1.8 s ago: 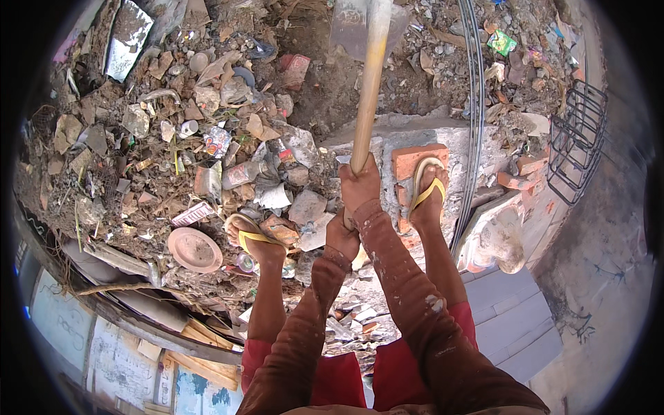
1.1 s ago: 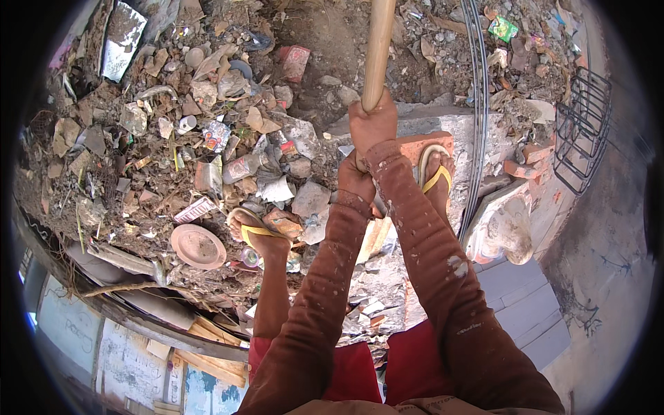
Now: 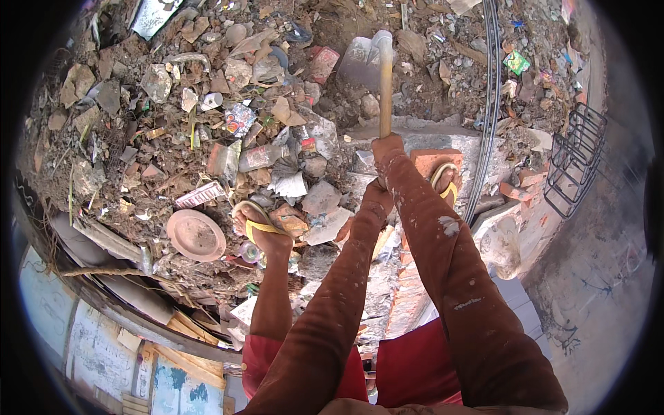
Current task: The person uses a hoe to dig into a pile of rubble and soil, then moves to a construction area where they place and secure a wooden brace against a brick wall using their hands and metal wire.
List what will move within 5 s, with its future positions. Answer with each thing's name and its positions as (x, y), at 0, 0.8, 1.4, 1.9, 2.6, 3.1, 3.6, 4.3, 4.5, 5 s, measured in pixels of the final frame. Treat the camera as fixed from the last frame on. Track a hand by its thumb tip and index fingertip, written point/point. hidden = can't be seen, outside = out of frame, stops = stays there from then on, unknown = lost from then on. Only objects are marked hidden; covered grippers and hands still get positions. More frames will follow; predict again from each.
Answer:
hoe with wooden handle: (386, 95) (393, 85) (400, 89) (266, 219) (612, 218) (616, 276) (570, 326) (558, 291) (547, 303) (519, 325)
left hand: (396, 177)/(397, 175) (415, 165)/(410, 157) (442, 161)/(431, 154) outside outside/(515, 412) unknown
right hand: (374, 140)/(375, 140) (389, 129)/(395, 128) (396, 117)/(402, 122) (190, 308)/(208, 285) (592, 223)/(587, 229) (603, 303)/(602, 305) (555, 358)/(556, 358) (542, 338)/(541, 331) (535, 344)/(534, 337) (506, 364)/(505, 357)

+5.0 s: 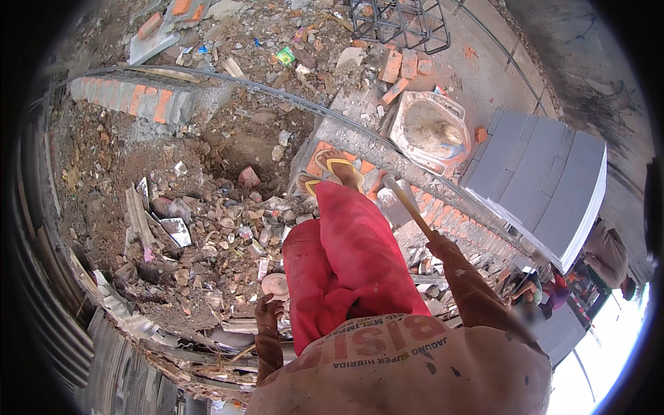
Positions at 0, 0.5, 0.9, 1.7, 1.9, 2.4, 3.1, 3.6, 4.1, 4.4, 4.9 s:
hoe with wooden handle: (413, 213) (405, 229) (398, 233) (385, 257) (392, 264) hidden hidden hidden (412, 253) stops
steel rebar cage with long bars: (400, 19) (400, 19) (400, 19) (400, 19) (400, 19) (400, 19) (402, 3) outside (307, 94) (283, 138) (261, 173)
left hand: (276, 302)/(272, 295) (276, 284)/(271, 277) (281, 265)/(277, 257) (267, 271)/(264, 264) (265, 278)/(262, 270) (280, 251)/(275, 245) (361, 200)/(351, 197) (329, 110)/(317, 102) (154, 257)/(108, 199) (228, 315)/(216, 296) (225, 262)/(235, 249)
right hand: (430, 245)/(435, 238) (432, 271)/(436, 261) (434, 279)/(437, 268) (423, 305)/(430, 291) (426, 306)/(433, 294) (438, 161)/(441, 150) unknown

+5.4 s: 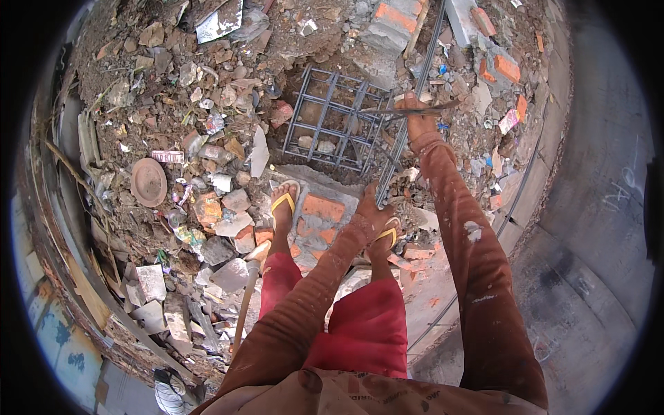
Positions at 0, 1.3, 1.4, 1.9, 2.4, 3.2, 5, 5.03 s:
left hand: (397, 202)/(380, 175) (396, 216)/(392, 188) (403, 255)/(397, 233) (531, 338)/(526, 324) (614, 210)/(608, 205) (617, 256)/(614, 253) unknown
right hand: (421, 99)/(414, 110) (447, 194)/(437, 193) (484, 251)/(477, 247) (523, 370)/(522, 368) (582, 306)/(578, 303) (594, 250)/(587, 248) outside outside

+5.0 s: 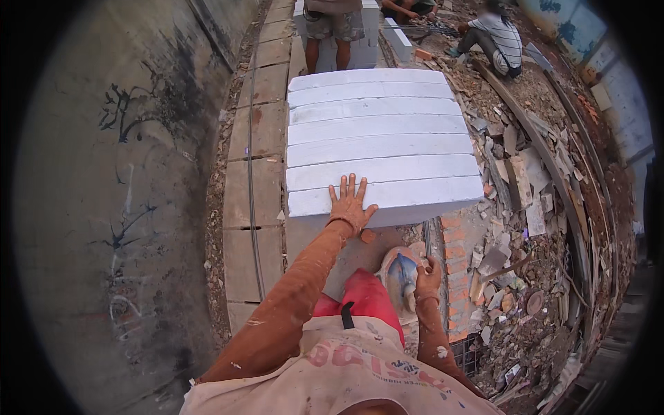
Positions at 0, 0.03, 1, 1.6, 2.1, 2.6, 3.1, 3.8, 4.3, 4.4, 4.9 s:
right hand: (423, 267)/(433, 257) (416, 258)/(427, 245) (349, 141)/(359, 136) (241, 101)/(242, 101) (246, 35)/(248, 36) (259, 21)/(260, 23) (275, 17)/(276, 18) outside (342, 2)/(343, 3) stops

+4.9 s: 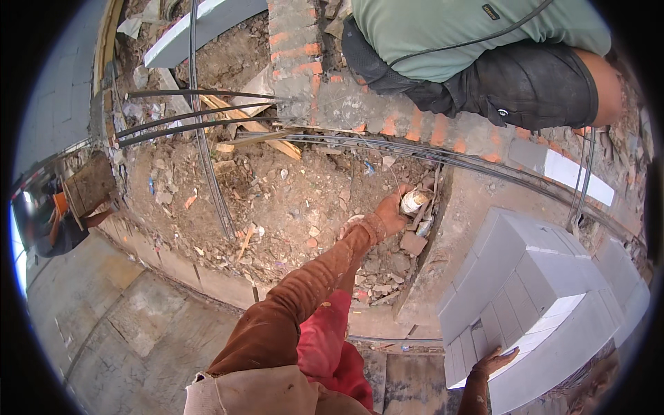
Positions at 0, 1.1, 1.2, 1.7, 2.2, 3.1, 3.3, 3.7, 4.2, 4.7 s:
spool of white string: (415, 200) (448, 370) (443, 369) (419, 364) (283, 326) (314, 294) (316, 293) (320, 297) (311, 292) (312, 287)
left hand: (405, 218)/(413, 193) (445, 343)/(438, 339) (444, 340)/(438, 333) (432, 338)/(434, 323) (318, 328)/(320, 310) (324, 310)/(325, 297) (325, 310)/(328, 299) (327, 313)/(331, 300) (324, 310)/(330, 296) (323, 306)/(327, 293)
right hand: (501, 347)/(519, 348) (455, 326)/(464, 306) (419, 310)/(423, 290) (353, 217)/(353, 214) (279, 130)/(284, 133) (291, 125)/(292, 126) (292, 122)/(294, 120) (288, 121)/(290, 120) (274, 119)/(279, 121) (281, 121)/(288, 121)

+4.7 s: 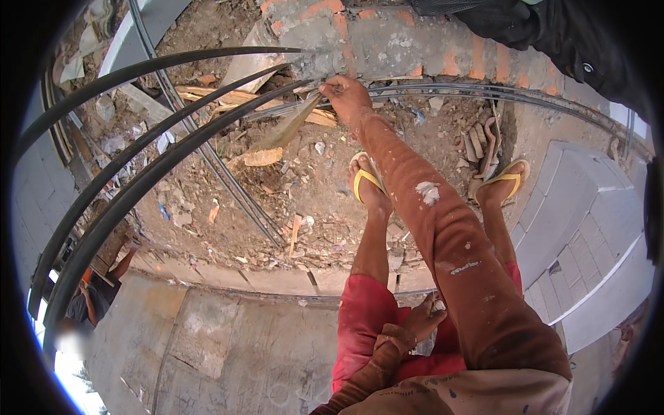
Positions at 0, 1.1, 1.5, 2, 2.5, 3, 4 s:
spool of white string: (437, 305) (432, 309) (439, 303) (443, 300) (439, 290) (437, 295) hidden
left hand: (445, 316)/(439, 296) (446, 310)/(447, 300) (449, 311)/(443, 290) (453, 309)/(446, 290) (446, 299)/(444, 281) (445, 302)/(442, 281) (451, 305)/(453, 286)
right hand: (320, 91)/(327, 89) (323, 86)/(328, 88) (327, 104)/(326, 103) (335, 97)/(335, 95) (326, 90)/(327, 90) (319, 86)/(316, 87) (319, 84)/(330, 85)

